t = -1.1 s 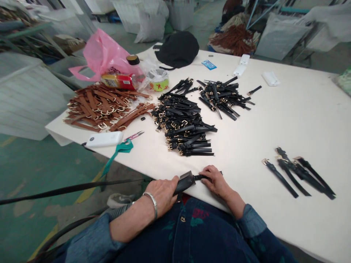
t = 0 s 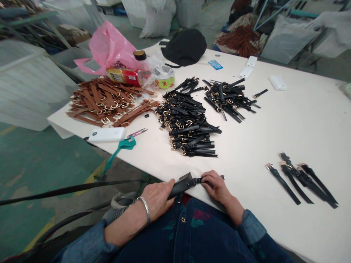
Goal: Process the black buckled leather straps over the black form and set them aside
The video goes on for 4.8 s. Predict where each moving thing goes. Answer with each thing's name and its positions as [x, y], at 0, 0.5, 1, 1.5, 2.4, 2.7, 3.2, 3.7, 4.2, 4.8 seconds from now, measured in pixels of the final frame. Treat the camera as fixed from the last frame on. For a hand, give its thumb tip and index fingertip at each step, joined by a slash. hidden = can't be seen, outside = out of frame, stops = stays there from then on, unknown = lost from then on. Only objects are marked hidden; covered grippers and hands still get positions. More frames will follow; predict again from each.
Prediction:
black handheld form tool: [181, 186] [191, 181] [191, 180] [185, 182] [180, 187] [176, 184] [174, 185] [172, 184] [174, 182] [172, 179]
black buckled leather strap: [205, 180] [210, 180] [209, 179] [207, 180] [204, 183] [282, 170] [295, 182] stops
black buckled leather strap: [200, 155] [200, 155] [200, 155] [200, 155] [200, 155] [200, 155] [199, 155] [197, 160] [205, 173] [204, 175]
left hand: [174, 197]/[173, 189] [185, 190]/[184, 183] [186, 190]/[183, 183] [176, 193]/[174, 187] [171, 197]/[170, 191] [168, 197]/[167, 192] [166, 198]/[165, 192] [164, 198]/[164, 192] [166, 195]/[165, 189] [166, 192]/[164, 186]
right hand: [204, 184]/[202, 183] [207, 184]/[207, 179] [206, 184]/[203, 178] [204, 184]/[201, 178] [204, 185]/[202, 180] [273, 172]/[279, 165] [196, 160]/[193, 155] [195, 162]/[193, 158] [199, 179]/[195, 170] [195, 177]/[190, 169]

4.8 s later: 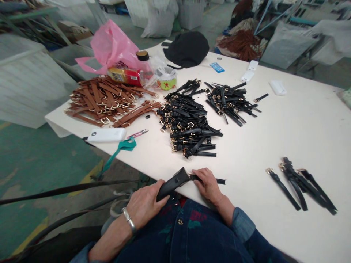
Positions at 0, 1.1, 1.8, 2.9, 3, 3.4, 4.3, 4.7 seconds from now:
black handheld form tool: [174, 183] [181, 182] [182, 182] [189, 180] [193, 183] [191, 172] [191, 184] [189, 174]
black buckled leather strap: [205, 178] [206, 182] [205, 180] [211, 181] stops
left hand: [167, 197]/[166, 189] [175, 192]/[172, 187] [176, 194]/[173, 188] [184, 192]/[181, 183] [187, 194]/[185, 184] [186, 184]/[183, 177] [184, 194]/[182, 185] [184, 185]/[179, 179]
right hand: [196, 181]/[192, 173] [201, 184]/[198, 177] [208, 185]/[204, 182] [210, 186]/[208, 179] stops

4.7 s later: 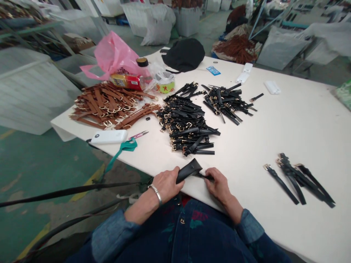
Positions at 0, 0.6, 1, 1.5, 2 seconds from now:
black handheld form tool: [188, 170] [181, 185] [181, 185] [181, 186] [185, 183]
left hand: [183, 181]/[179, 176] [174, 197]/[171, 190] [175, 196]/[173, 189] [173, 198]/[172, 189] [177, 194]/[176, 187]
right hand: [209, 180]/[206, 177] [205, 187]/[201, 179] [201, 184]/[198, 183] [199, 179]/[199, 181] [200, 182]/[198, 179]

